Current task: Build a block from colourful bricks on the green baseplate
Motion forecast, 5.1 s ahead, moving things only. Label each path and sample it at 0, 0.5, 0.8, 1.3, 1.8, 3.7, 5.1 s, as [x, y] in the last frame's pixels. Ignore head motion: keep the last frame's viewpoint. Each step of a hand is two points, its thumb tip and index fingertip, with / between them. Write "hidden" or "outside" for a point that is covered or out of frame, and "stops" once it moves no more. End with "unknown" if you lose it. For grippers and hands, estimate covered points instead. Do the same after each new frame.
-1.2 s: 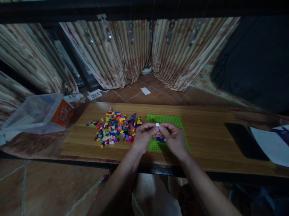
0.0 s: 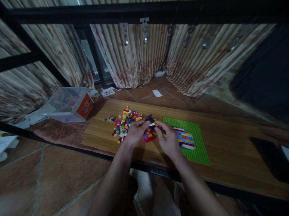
white brick: [152, 125] [191, 125] [188, 130] [186, 131] [186, 132] hidden hidden
left hand: [152, 121]/[149, 128] [170, 126]/[166, 132] [176, 130]/[176, 133] [176, 132]/[177, 134] [173, 132]/[176, 135] [122, 138]/[124, 135] [175, 141]/[179, 142]
right hand: [157, 128]/[154, 123] [194, 127]/[191, 126] [192, 130]/[189, 131] [190, 130]/[186, 132] [189, 130]/[187, 132] [191, 129]/[191, 131] [188, 130]/[188, 126]

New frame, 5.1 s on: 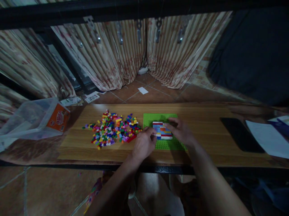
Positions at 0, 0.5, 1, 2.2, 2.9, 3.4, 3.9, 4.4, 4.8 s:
small blue brick: hidden hidden hidden hidden hidden hidden hidden [111, 135] [116, 129]
left hand: [154, 137]/[157, 137] [155, 137]/[156, 137] [155, 135]/[155, 135] [122, 113]/[127, 119] [78, 119]/[83, 122] [77, 120]/[81, 122] [77, 120]/[81, 122] [96, 121]/[98, 126] [119, 131]/[118, 137]
right hand: [165, 124]/[167, 119] [158, 132]/[164, 120] [158, 132]/[163, 122] [145, 137]/[143, 135] [120, 145]/[118, 142] [110, 143]/[108, 136] [115, 140]/[113, 136] [113, 137]/[111, 134] [119, 133]/[115, 128]

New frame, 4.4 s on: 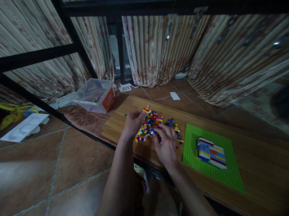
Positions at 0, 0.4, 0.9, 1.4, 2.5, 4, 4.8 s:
small blue brick: [153, 131] [163, 128] [194, 132] [215, 141] [213, 143] hidden hidden
small white brick: hidden hidden hidden hidden hidden [191, 136] [215, 137]
left hand: [149, 113]/[147, 118] [167, 132]/[162, 136] [180, 134]/[175, 137] [166, 130]/[164, 131] [167, 130]/[163, 133] [197, 140]/[194, 138] [196, 139]/[194, 133]
right hand: [155, 134]/[153, 130] [165, 133]/[161, 127] [200, 136]/[192, 130] [220, 143]/[213, 141] [217, 140]/[214, 141] [193, 137]/[191, 136] [217, 139]/[212, 137]

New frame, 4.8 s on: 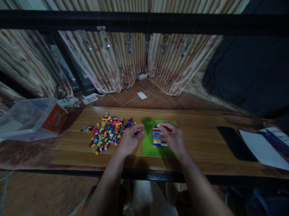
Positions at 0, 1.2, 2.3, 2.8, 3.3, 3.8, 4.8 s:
small white brick: [158, 126] [169, 128] hidden hidden hidden hidden hidden
left hand: [146, 133]/[146, 127] [153, 141]/[156, 137] [128, 134]/[128, 133] [110, 145]/[115, 145] [100, 139]/[104, 134] [109, 140]/[113, 136] [137, 133]/[132, 132]
right hand: [160, 127]/[157, 126] [169, 129]/[167, 130] [173, 123]/[174, 126] [170, 126]/[170, 126] [170, 126]/[169, 126] [169, 126]/[169, 126] [134, 131]/[134, 130]

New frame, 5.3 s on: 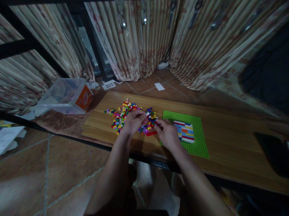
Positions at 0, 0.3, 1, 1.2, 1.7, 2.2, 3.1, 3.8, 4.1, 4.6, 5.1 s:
green baseplate with brick block: [183, 132] [183, 132] [183, 132] [183, 132] [183, 132] [183, 132] [183, 132] [182, 129] [190, 131] stops
white brick: [148, 114] [149, 115] [153, 119] [156, 121] [165, 127] [173, 133] [175, 133] hidden hidden hidden hidden
left hand: [149, 114]/[146, 116] [148, 113]/[148, 119] [153, 117]/[152, 121] [157, 120]/[156, 122] [170, 123]/[171, 124] [170, 131]/[172, 133] [172, 132]/[173, 134] [172, 134]/[175, 130] [182, 141]/[184, 134] [188, 147]/[191, 140] [146, 115]/[149, 113]
right hand: [157, 125]/[154, 121] [173, 123]/[171, 122] [167, 134]/[165, 138] [163, 129]/[161, 128] [181, 124]/[178, 123] [177, 134]/[175, 136] [180, 131]/[186, 123] [189, 129]/[193, 121] [201, 124]/[198, 120] [198, 122]/[200, 119] [185, 128]/[194, 121]

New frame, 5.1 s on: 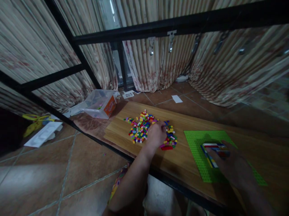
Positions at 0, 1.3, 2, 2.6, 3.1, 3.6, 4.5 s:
yellow brick: hidden [203, 148] [197, 145] [208, 146] [210, 147] [210, 147] hidden
small pink brick: hidden hidden [239, 146] [243, 147] [244, 149] [244, 148] [246, 146]
left hand: [163, 127]/[166, 126] [203, 155]/[205, 139] [196, 148]/[203, 148] [204, 147]/[210, 144] [207, 148]/[215, 151] [206, 150]/[215, 152] [198, 148]/[212, 142]
right hand: [207, 149]/[219, 141] [207, 145]/[202, 145] [238, 144]/[237, 143] [241, 146]/[239, 145] [242, 147]/[241, 146] [242, 147]/[240, 146] [247, 146]/[246, 144]

